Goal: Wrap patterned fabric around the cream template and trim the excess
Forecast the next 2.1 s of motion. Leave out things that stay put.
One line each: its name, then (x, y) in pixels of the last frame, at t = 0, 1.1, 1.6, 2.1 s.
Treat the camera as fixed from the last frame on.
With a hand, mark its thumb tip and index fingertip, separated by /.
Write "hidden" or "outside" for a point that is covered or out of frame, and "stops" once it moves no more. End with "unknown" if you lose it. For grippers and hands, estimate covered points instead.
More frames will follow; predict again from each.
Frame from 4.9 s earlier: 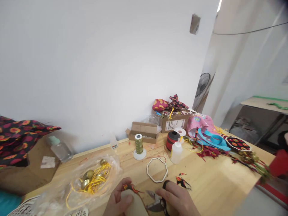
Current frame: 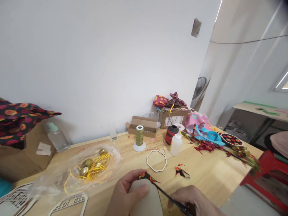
right hand: outside/(169, 210) outside outside outside/(176, 215)

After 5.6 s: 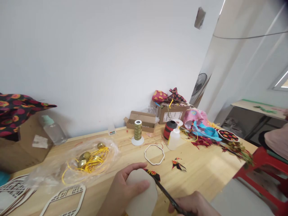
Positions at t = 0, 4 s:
cream template with patterned fabric: (142, 192) (149, 200)
left hand: (151, 178)/(144, 165) (154, 197)/(154, 180)

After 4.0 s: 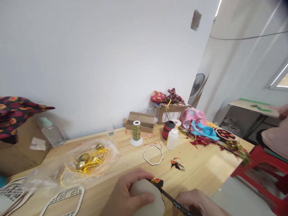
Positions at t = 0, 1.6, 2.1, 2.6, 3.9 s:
cream template with patterned fabric: (148, 199) (149, 202) (149, 202) (150, 203) (151, 204)
left hand: (152, 196)/(153, 180) (153, 201)/(158, 182) (154, 200)/(158, 184) (155, 202)/(159, 187) (154, 204)/(157, 181)

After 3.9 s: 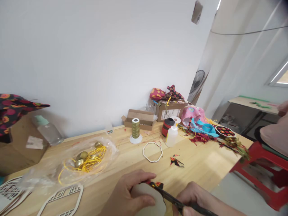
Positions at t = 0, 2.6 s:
cream template with patterned fabric: (149, 202) (133, 193)
black scissors: (176, 203) (150, 174)
left hand: (153, 201)/(156, 178) (125, 170)/(136, 176)
right hand: (183, 208)/outside (136, 185)/(134, 166)

